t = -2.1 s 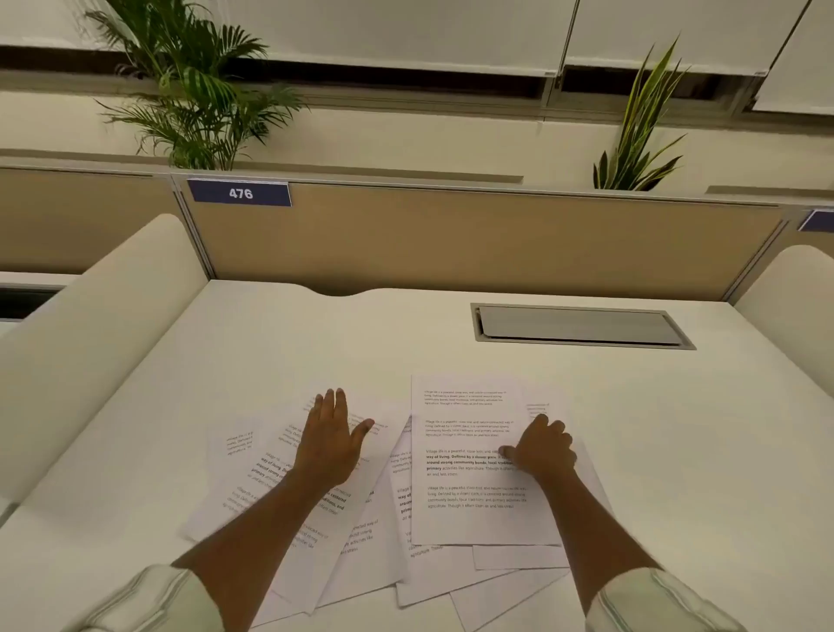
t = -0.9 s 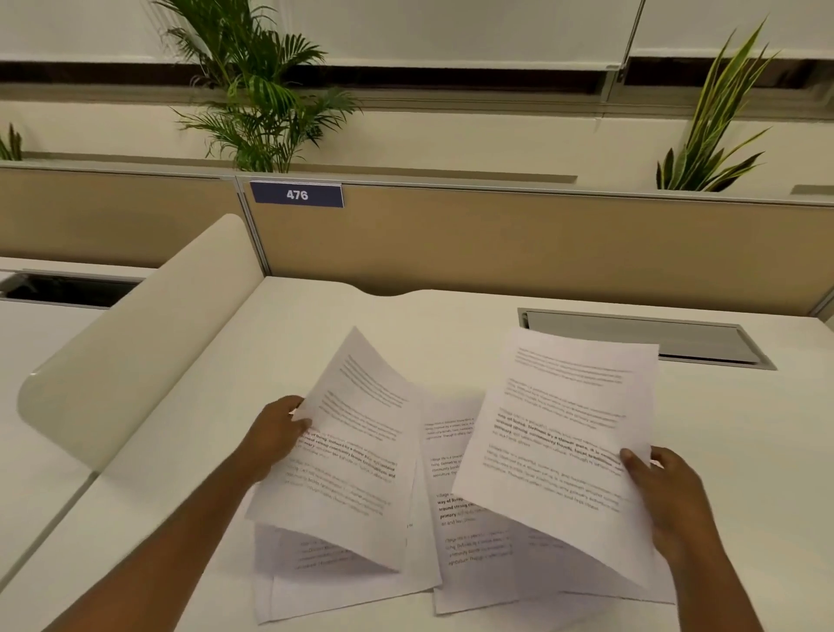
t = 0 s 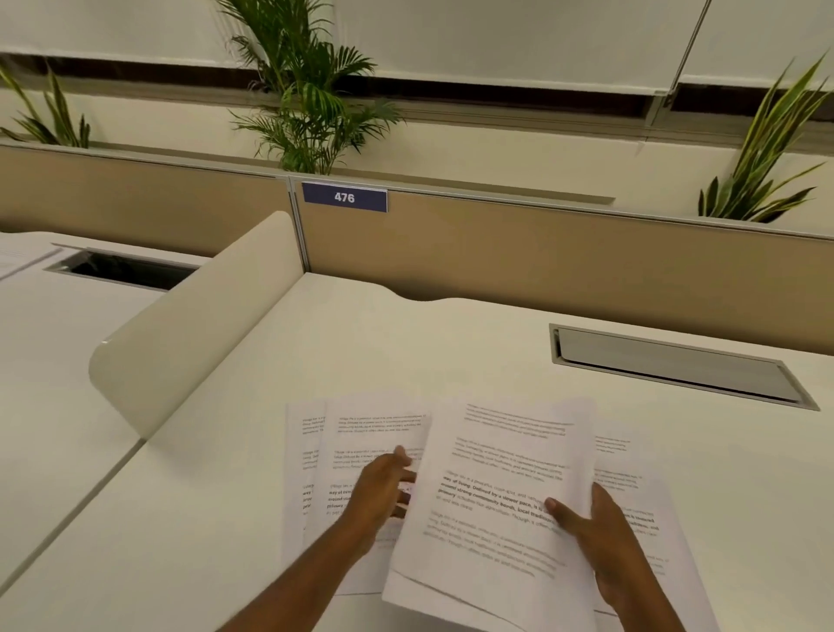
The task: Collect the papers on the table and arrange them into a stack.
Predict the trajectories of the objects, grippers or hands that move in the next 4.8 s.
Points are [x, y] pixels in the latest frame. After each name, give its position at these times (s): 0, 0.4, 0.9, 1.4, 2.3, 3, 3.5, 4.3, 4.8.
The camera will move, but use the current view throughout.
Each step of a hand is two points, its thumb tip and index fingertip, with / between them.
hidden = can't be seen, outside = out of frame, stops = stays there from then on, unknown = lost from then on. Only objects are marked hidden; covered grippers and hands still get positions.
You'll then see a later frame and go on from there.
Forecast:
printed paper sheet: [502, 506] [526, 508] [546, 515] [508, 511] hidden hidden hidden hidden hidden
small bunch of printed sheets: [358, 482] [374, 494] [345, 474] [393, 449] [444, 486] [424, 467] [441, 468] hidden hidden
printed paper sheet: [635, 515] [635, 515] [635, 515] [635, 515] [635, 515] [643, 477] [522, 455] [474, 505] [421, 482]
printed paper sheet: [531, 537] [531, 537] [531, 537] [531, 537] [531, 537] [531, 537] [531, 537] [531, 537] [549, 512]
left hand: [405, 450]/[419, 467] [338, 491]/[282, 488] [291, 473]/[284, 460] [332, 448]/[337, 431] [366, 502]/[362, 464] [352, 478]/[351, 449] [397, 484]/[391, 456] [373, 486]/[379, 467] [340, 466]/[342, 449]
right hand: [542, 502]/[559, 482] [566, 502]/[582, 482] [585, 508]/[605, 493] [528, 495]/[546, 467] [534, 486]/[545, 488] [701, 517]/[702, 523] [541, 478]/[550, 477] [488, 498]/[521, 478] [573, 535]/[595, 526]

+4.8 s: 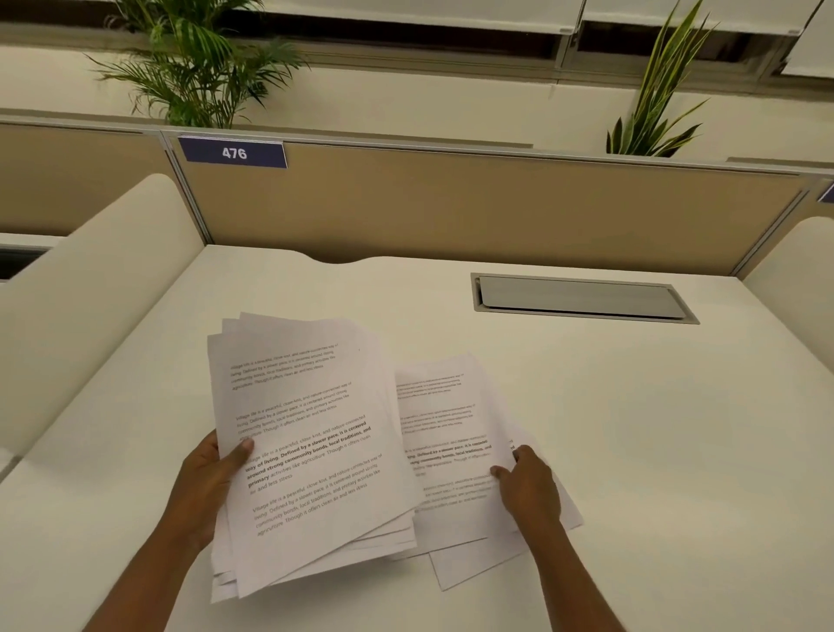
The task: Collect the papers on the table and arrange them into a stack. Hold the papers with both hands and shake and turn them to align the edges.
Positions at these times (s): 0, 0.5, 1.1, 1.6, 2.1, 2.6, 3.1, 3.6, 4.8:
printed paper sheet: [310, 450] [259, 435] hidden hidden hidden hidden hidden hidden hidden
printed paper sheet: [450, 453] [506, 367] [350, 427] [317, 458] [315, 464] hidden hidden hidden hidden
printed paper sheet: [489, 550] [489, 550] [489, 550] [464, 467] [494, 430] [323, 455] [314, 441] [296, 379] [315, 377]
left hand: [252, 446]/[254, 427] [207, 435]/[211, 419] [252, 430]/[280, 427] [279, 467]/[272, 443] [273, 479]/[263, 454] [288, 467]/[282, 441] [305, 452]/[294, 426] [324, 414]/[314, 388] [356, 424]/[344, 396]
right hand: [495, 467]/[515, 455] [572, 409]/[571, 413] [421, 439]/[429, 434] [512, 456]/[551, 449] [563, 436]/[558, 437] [426, 444]/[432, 452] [419, 462]/[419, 438] [428, 418]/[438, 388] [433, 428]/[430, 415]

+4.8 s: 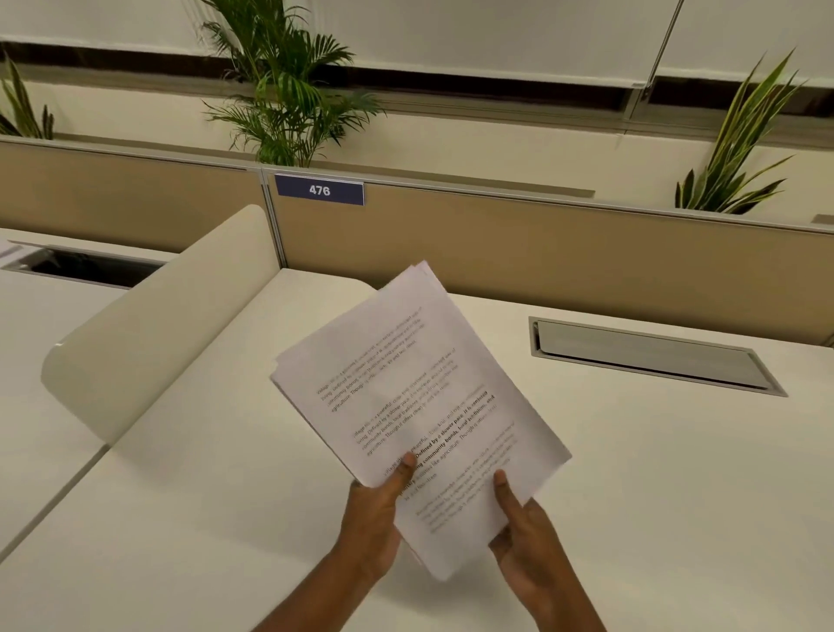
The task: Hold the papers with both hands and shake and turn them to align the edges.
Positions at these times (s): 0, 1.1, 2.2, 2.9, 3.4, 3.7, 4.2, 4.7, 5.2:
printed paper sheet: [424, 420] [456, 491] [477, 473] [470, 432] [474, 445] [476, 443] [448, 425] [460, 430] [469, 447]
left hand: [418, 461]/[406, 430] [392, 496]/[384, 472] [429, 496]/[418, 492] [412, 417]/[425, 412] [424, 446]/[431, 432] [427, 439]/[435, 435] [420, 441]/[427, 433] [381, 425]/[374, 403] [387, 455]/[389, 445]
right hand: [493, 476]/[488, 460] [527, 503]/[533, 487] [504, 491]/[507, 474] [515, 453]/[508, 442] [504, 465]/[510, 451] [504, 462]/[514, 448] [508, 477]/[517, 455] [554, 454]/[565, 437] [550, 484]/[550, 471]

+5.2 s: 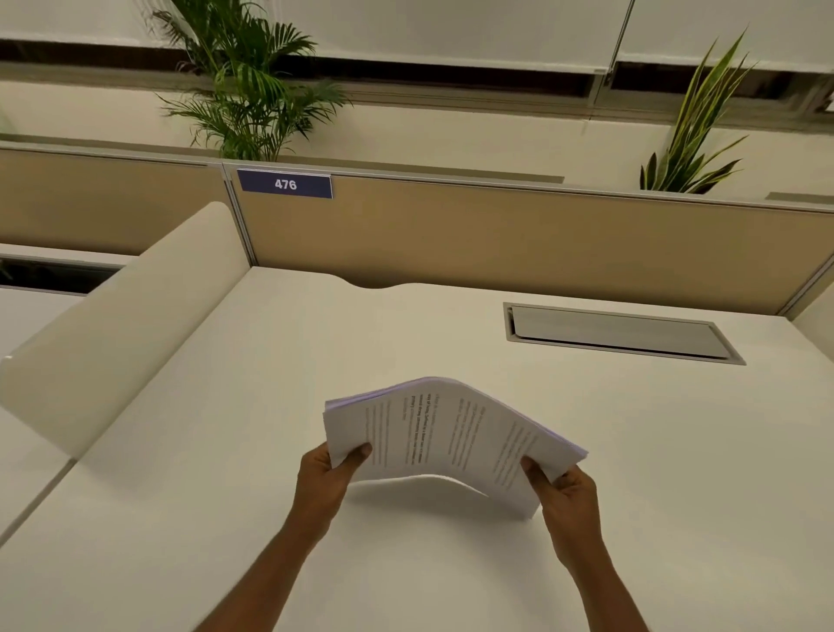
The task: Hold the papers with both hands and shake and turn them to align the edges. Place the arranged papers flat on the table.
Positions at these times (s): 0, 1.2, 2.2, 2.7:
printed paper sheet: [446, 433] [414, 406] [428, 416] [455, 315]
left hand: [365, 447]/[367, 437] [364, 451]/[363, 434] [347, 452]/[344, 437] [400, 347]/[395, 336]
right hand: [526, 463]/[526, 450] [516, 428]/[539, 433] [478, 481]/[470, 491] [507, 355]/[501, 361]

